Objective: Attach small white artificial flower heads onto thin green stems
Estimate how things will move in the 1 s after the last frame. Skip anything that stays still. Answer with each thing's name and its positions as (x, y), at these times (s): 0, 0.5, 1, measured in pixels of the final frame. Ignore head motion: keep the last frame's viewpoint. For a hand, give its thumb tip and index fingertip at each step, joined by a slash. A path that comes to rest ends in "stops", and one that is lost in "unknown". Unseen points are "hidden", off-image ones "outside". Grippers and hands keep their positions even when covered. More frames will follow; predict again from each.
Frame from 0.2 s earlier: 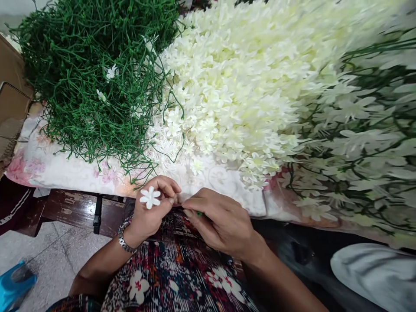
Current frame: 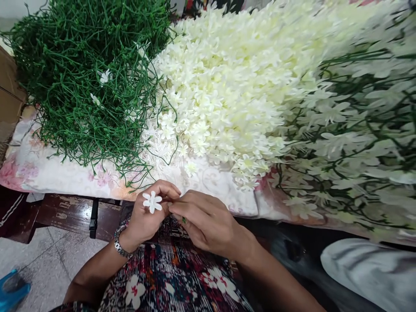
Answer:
white artificial flower head: (152, 202) (139, 200) (148, 193)
thin green stem: (182, 218) (158, 199) (161, 189)
left hand: (175, 205)/(177, 203) (159, 195)/(163, 201) (163, 189)/(167, 191)
right hand: (180, 215)/(170, 212) (176, 183)/(172, 177) (191, 188)/(186, 186)

